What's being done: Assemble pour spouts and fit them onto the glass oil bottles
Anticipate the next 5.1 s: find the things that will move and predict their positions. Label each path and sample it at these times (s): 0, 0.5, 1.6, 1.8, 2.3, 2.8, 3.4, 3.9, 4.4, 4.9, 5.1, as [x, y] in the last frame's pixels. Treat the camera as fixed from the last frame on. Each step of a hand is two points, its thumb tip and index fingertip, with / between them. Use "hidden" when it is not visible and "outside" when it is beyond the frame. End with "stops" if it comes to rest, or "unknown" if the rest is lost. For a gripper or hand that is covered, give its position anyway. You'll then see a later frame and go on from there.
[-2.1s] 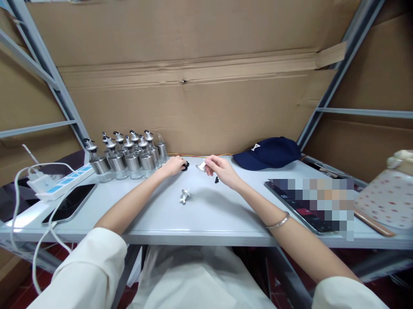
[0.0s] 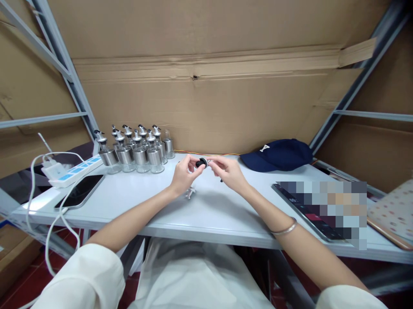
silver pour spout: [206, 162] [205, 168] [208, 170] [208, 171] [206, 175] [205, 176] [206, 166] [207, 161] [205, 162] [209, 168] [208, 168]
black rubber spout stopper: [201, 163] [206, 164] [208, 167] [207, 169] [206, 172] [205, 174] [206, 165] [207, 167] [206, 168] [209, 175] [208, 174]
left hand: [204, 166]/[199, 164] [202, 164]/[205, 163] [208, 170]/[206, 163] [209, 171]/[206, 166] [209, 176]/[204, 168] [207, 179]/[203, 171] [206, 169]/[202, 162] [209, 173]/[207, 164] [208, 173]/[204, 166] [210, 179]/[211, 162] [210, 179]/[213, 160]
right hand: [208, 164]/[204, 162] [208, 165]/[204, 160] [210, 171]/[206, 165] [209, 173]/[204, 167] [209, 179]/[203, 171] [209, 180]/[206, 175] [207, 170]/[204, 163] [207, 172]/[212, 167] [208, 171]/[210, 165] [210, 163]/[211, 162] [214, 161]/[209, 159]

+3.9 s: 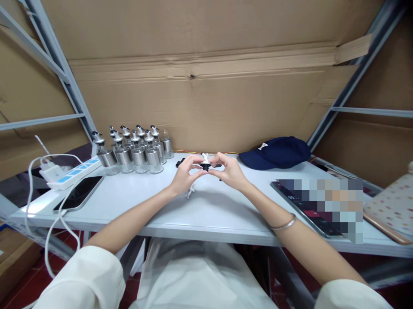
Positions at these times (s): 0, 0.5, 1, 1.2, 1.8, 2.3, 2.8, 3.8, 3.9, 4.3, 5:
silver pour spout: [205, 160] [203, 161] [207, 167] [207, 167] [204, 166] [205, 167] [206, 169] [207, 166] stops
black rubber spout stopper: [205, 167] [204, 167] [207, 174] [207, 174] [204, 172] [205, 173] [206, 175] [208, 174] [207, 173] stops
black spout lever: hidden hidden hidden hidden [218, 168] [224, 170] [224, 164] [208, 159] stops
left hand: [207, 172]/[205, 163] [207, 172]/[202, 165] [209, 179]/[209, 161] [209, 178]/[211, 159] [207, 177]/[208, 159] [207, 177]/[205, 154] [208, 180]/[207, 156] [209, 179]/[206, 152] stops
right hand: [206, 171]/[210, 166] [207, 171]/[209, 165] [208, 162]/[209, 161] [212, 160]/[207, 158] [219, 171]/[215, 166] [227, 172]/[221, 170] [227, 165]/[225, 165] [212, 163]/[206, 160] [212, 162]/[207, 160] [212, 162]/[208, 159] [207, 166]/[205, 159]

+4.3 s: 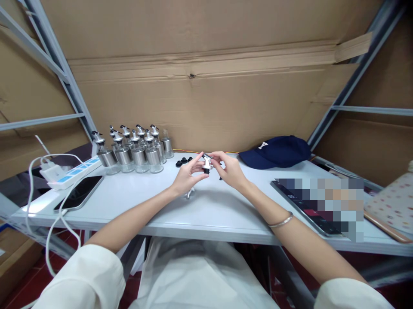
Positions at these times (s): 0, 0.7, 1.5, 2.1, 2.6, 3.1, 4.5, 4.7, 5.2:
silver pour spout: [206, 164] [205, 163] [204, 161] [208, 155] [209, 152] [215, 148] [222, 144] [219, 146] [213, 151]
black rubber spout stopper: [206, 171] [205, 171] [204, 168] [208, 164] [209, 161] [215, 157] [221, 154] [218, 155] [212, 160]
black spout lever: [208, 156] [205, 157] [203, 155] [206, 150] [208, 147] [214, 143] [221, 139] [217, 141] [211, 146]
pair of steel-sleeved glass bottles: [166, 147] [166, 147] [166, 147] [166, 147] [166, 147] [167, 146] [165, 97] [154, 99] [136, 176]
left hand: [208, 177]/[204, 151] [207, 177]/[203, 153] [207, 174]/[201, 153] [203, 167]/[206, 156] [168, 124]/[167, 122] [169, 130]/[164, 134] [168, 78]/[153, 83] [154, 68]/[133, 73] [142, 161]/[125, 168]
right hand: [212, 161]/[208, 158] [207, 165]/[205, 158] [204, 168]/[203, 157] [209, 162]/[202, 159] [210, 160]/[204, 157] [215, 155]/[210, 152] [220, 151]/[215, 149] [218, 153]/[213, 150] [213, 158]/[208, 156]

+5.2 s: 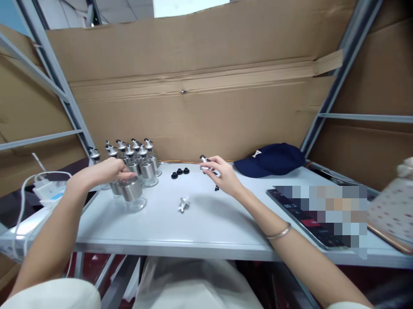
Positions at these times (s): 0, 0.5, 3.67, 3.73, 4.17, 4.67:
silver pour spout: [205, 162] [202, 164] [211, 157] [211, 156] [211, 156] [206, 159]
black rubber spout stopper: [205, 171] [202, 172] [211, 164] [211, 165] [211, 164] [206, 168]
black spout lever: [203, 157] [200, 160] [209, 152] [209, 152] [209, 153] [204, 154]
pair of steel-sleeved glass bottles: [128, 191] [132, 182] [143, 170] stops
steel-sleeved glass oil bottle: hidden hidden hidden hidden [116, 109] [101, 178]
steel-sleeved glass oil bottle: hidden hidden hidden hidden [100, 110] [84, 182]
left hand: [135, 174]/[118, 182] [139, 172]/[131, 172] unknown
right hand: [204, 169]/[200, 167] [203, 171]/[198, 169] [210, 162]/[207, 161] [210, 162]/[208, 161] [211, 163]/[208, 162] [206, 165]/[202, 164]

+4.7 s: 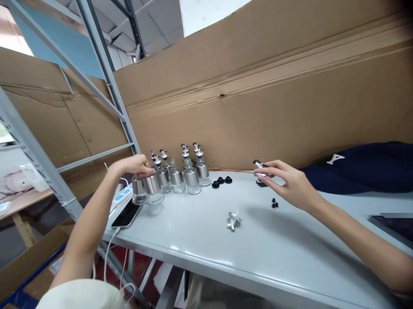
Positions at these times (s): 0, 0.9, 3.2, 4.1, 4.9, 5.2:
silver pour spout: [259, 167] [255, 174] [253, 188] stops
black rubber spout stopper: [261, 179] [256, 184] [255, 195] stops
black spout lever: [256, 162] [251, 169] [249, 183] stops
steel-sleeved glass oil bottle: [153, 186] [165, 180] [167, 189] stops
steel-sleeved glass oil bottle: [139, 188] [150, 179] hidden [153, 182] stops
left hand: [155, 171]/[143, 175] [170, 168]/[167, 163] unknown
right hand: [261, 176]/[254, 174] [256, 182]/[250, 180] [252, 194]/[250, 196] stops

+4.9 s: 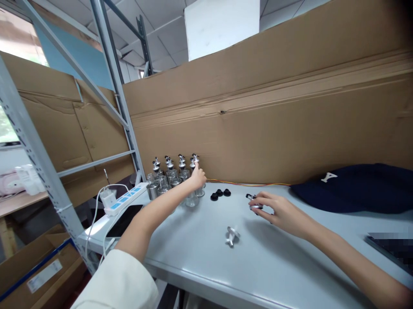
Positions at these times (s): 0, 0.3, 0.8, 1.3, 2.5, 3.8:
silver pour spout: [253, 201] [254, 201] [254, 200] [253, 200] [233, 182] [205, 177]
black rubber spout stopper: [256, 209] [256, 209] [256, 208] [256, 208] [234, 192] [205, 186]
black spout lever: [249, 197] [250, 196] [250, 196] [249, 196] [230, 177] [203, 171]
steel-sleeved glass oil bottle: [167, 199] [167, 199] [167, 199] [163, 192] [212, 210] [208, 214]
left hand: [200, 183]/[203, 184] [200, 183]/[203, 182] [178, 168]/[175, 168] [163, 173]/[161, 173] [216, 186]/[215, 181] [213, 191]/[212, 180]
right hand: [252, 207]/[250, 209] [252, 207]/[250, 209] [253, 206]/[250, 208] [253, 207]/[250, 208] [233, 190]/[227, 187] [207, 190]/[201, 182]

